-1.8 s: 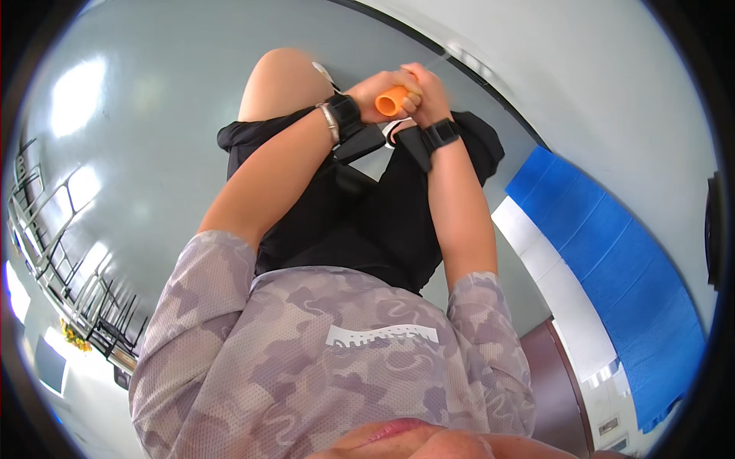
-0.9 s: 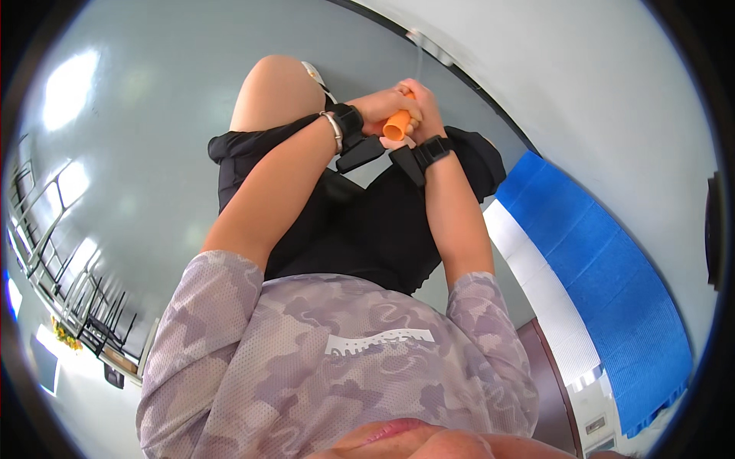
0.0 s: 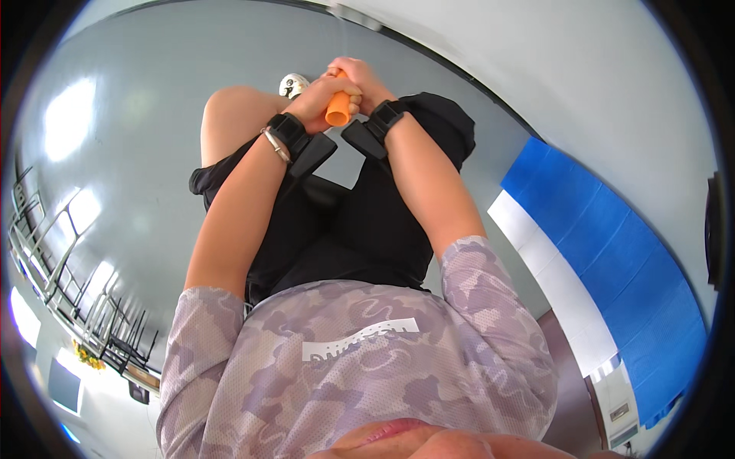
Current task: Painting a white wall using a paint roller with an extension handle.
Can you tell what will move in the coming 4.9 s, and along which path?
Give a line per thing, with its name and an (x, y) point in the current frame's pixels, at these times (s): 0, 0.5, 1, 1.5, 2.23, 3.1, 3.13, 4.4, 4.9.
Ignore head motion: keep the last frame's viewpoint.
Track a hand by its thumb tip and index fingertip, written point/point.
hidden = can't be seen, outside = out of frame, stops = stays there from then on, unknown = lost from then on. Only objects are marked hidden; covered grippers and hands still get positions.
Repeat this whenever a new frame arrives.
paint roller with orange handle: (341, 62) (470, 126) (401, 82) (474, 111) (515, 128) (520, 126) (515, 122) (527, 134) (484, 112)
left hand: (358, 86)/(354, 88) (463, 152)/(449, 152) (382, 105)/(378, 110) (472, 130)/(469, 130) (492, 142)/(487, 135) (504, 138)/(502, 134) (498, 136)/(496, 133) (521, 147)/(521, 145) (475, 141)/(473, 137)
right hand: (335, 65)/(333, 72) (459, 121)/(449, 128) (363, 84)/(357, 92) (446, 108)/(444, 108) (498, 104)/(491, 103) (509, 99)/(501, 96) (496, 96)/(490, 94) (512, 99)/(506, 96) (455, 88)/(442, 86)

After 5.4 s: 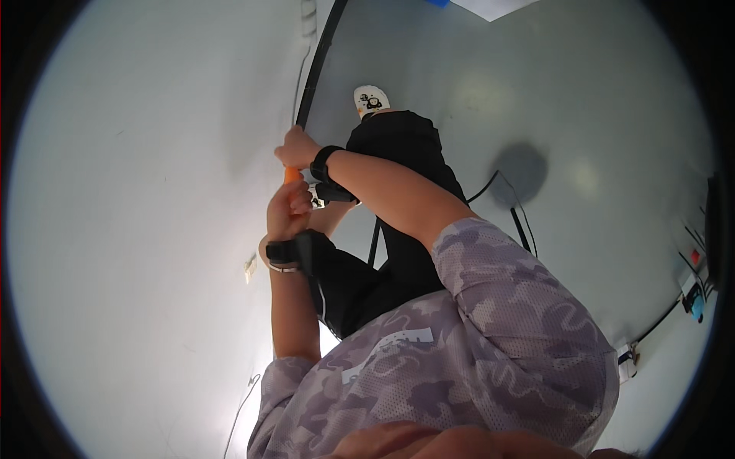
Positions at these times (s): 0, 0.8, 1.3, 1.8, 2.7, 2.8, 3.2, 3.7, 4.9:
paint roller with orange handle: (294, 123) (295, 145) (289, 119) (299, 172) (296, 160) (289, 148) (299, 163) (292, 127) (307, 184)
left hand: (297, 181)/(299, 179) (305, 199)/(308, 193) (287, 177)/(289, 172) (309, 217)/(311, 210) (303, 217)/(305, 209) (296, 215)/(298, 204) (311, 226)/(313, 215) (301, 198)/(304, 189) (319, 212)/(319, 210)
right hand: (281, 156)/(286, 144) (287, 174)/(299, 175) (272, 143)/(284, 151) (296, 197)/(303, 196) (287, 182)/(295, 180) (275, 169)/(289, 161) (290, 191)/(305, 175) (277, 148)/(290, 138) (310, 207)/(311, 206)

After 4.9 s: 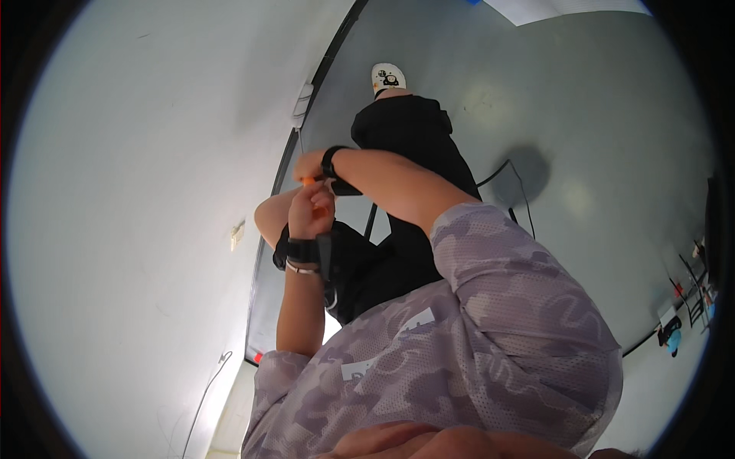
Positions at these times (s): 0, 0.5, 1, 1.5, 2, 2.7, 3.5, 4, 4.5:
paint roller with orange handle: (302, 151) (308, 70) (289, 152) (282, 130) (281, 165) (288, 206) (303, 108) (285, 223) (279, 167)
left hand: (313, 182)/(314, 179) (297, 113)/(304, 106) (296, 187)/(295, 183) (273, 193)/(284, 178) (285, 208)/(289, 204) (302, 248)/(303, 241) (292, 164)/(296, 157) (306, 253)/(305, 248) (284, 210)/(287, 204)
right hand: (300, 180)/(302, 179) (286, 95)/(294, 103) (285, 184)/(287, 185) (269, 154)/(287, 146) (271, 185)/(283, 189) (291, 230)/(297, 230) (289, 127)/(303, 131) (295, 242)/(300, 244) (277, 179)/(289, 183)

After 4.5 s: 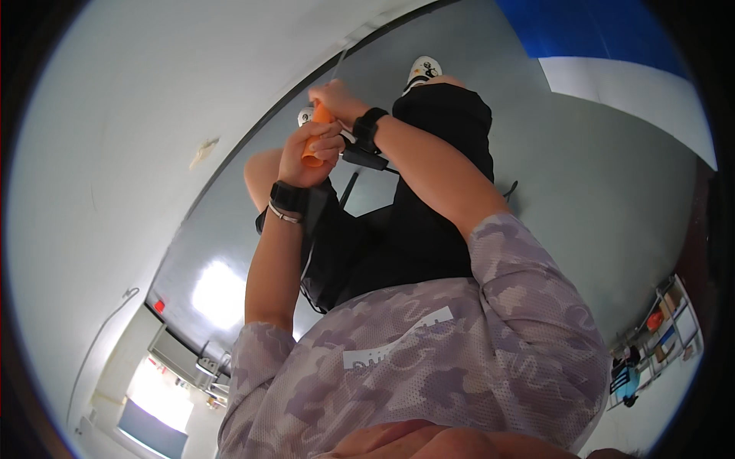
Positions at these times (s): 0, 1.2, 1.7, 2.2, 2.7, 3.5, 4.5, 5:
paint roller with orange handle: (331, 84) (306, 121) (275, 139) (470, 13) (415, 43) (443, 27) (436, 33) outside
left hand: (321, 127)/(326, 122) (319, 167)/(319, 159) (303, 157)/(301, 155) (452, 43)/(457, 44) (415, 52)/(420, 53) (428, 53)/(424, 52) (376, 108)/(375, 91) (404, 41)/(409, 42)
right hand: (310, 97)/(318, 109) (300, 131)/(308, 138) (272, 153)/(281, 160) (430, 14)/(425, 20) (371, 49)/(371, 60) (409, 16)/(405, 19) (399, 31)/(400, 35) (394, 2)/(408, 3)

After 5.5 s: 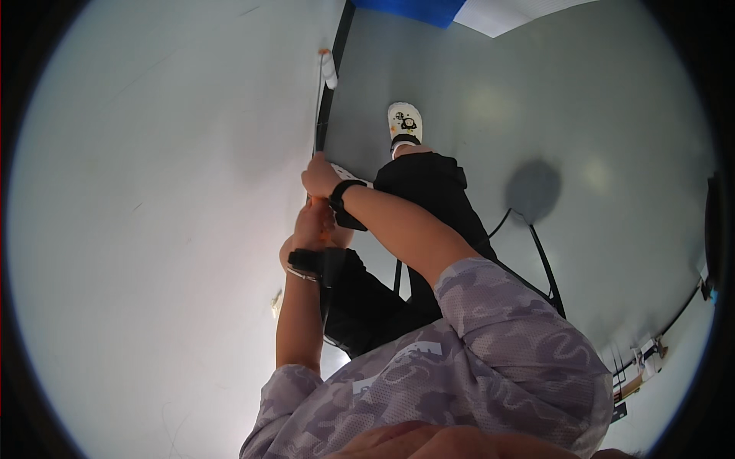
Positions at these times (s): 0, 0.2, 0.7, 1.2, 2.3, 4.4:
paint roller with orange handle: (317, 149) (312, 128) (303, 129) (303, 103) (302, 138) (292, 174)
left hand: (315, 190)/(324, 198) (313, 168)/(322, 179) (317, 180)/(322, 184) (313, 164)/(318, 168) (308, 192)/(311, 195) (299, 232)/(302, 238)
right hand: (303, 171)/(317, 155) (295, 149)/(307, 139) (292, 159)/(306, 141) (288, 133)/(301, 119) (285, 162)/(299, 149) (277, 199)/(290, 191)

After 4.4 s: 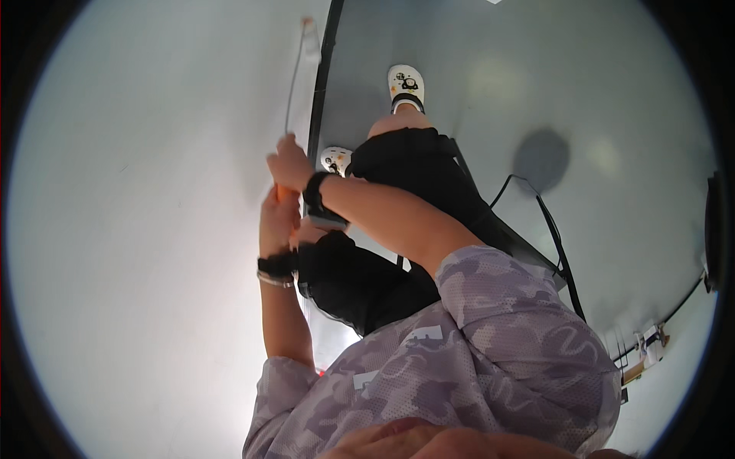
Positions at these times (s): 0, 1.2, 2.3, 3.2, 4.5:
paint roller with orange handle: (286, 132) (293, 170) (303, 189) (285, 70) (288, 111)
left hand: (293, 192)/(296, 198) (310, 219)/(312, 216) (311, 235)/(312, 240) (284, 106)/(281, 109) (274, 168)/(268, 156)
right hand: (270, 160)/(284, 152) (286, 205)/(289, 193) (294, 217)/(296, 218) (268, 118)/(276, 97) (263, 140)/(266, 120)

